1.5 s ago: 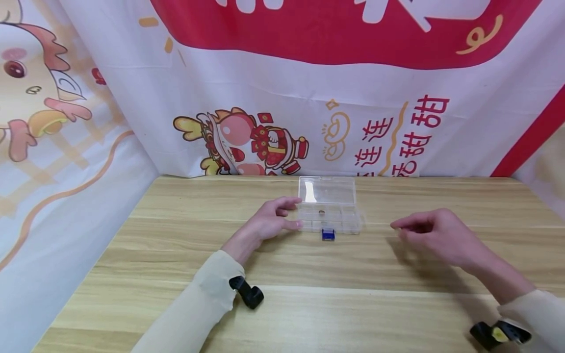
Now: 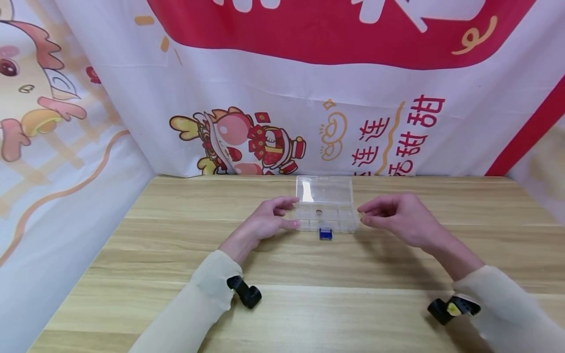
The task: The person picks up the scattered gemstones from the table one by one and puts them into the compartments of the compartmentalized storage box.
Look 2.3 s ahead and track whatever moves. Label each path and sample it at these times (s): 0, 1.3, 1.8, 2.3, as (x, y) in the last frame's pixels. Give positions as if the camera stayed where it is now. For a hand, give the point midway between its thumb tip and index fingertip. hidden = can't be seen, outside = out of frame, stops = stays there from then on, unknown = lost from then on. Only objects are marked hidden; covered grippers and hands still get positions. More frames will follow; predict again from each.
small amber gemstone: (362, 215) (333, 211) (313, 214) hidden
right hand: (357, 216) (327, 212) (309, 216) unknown

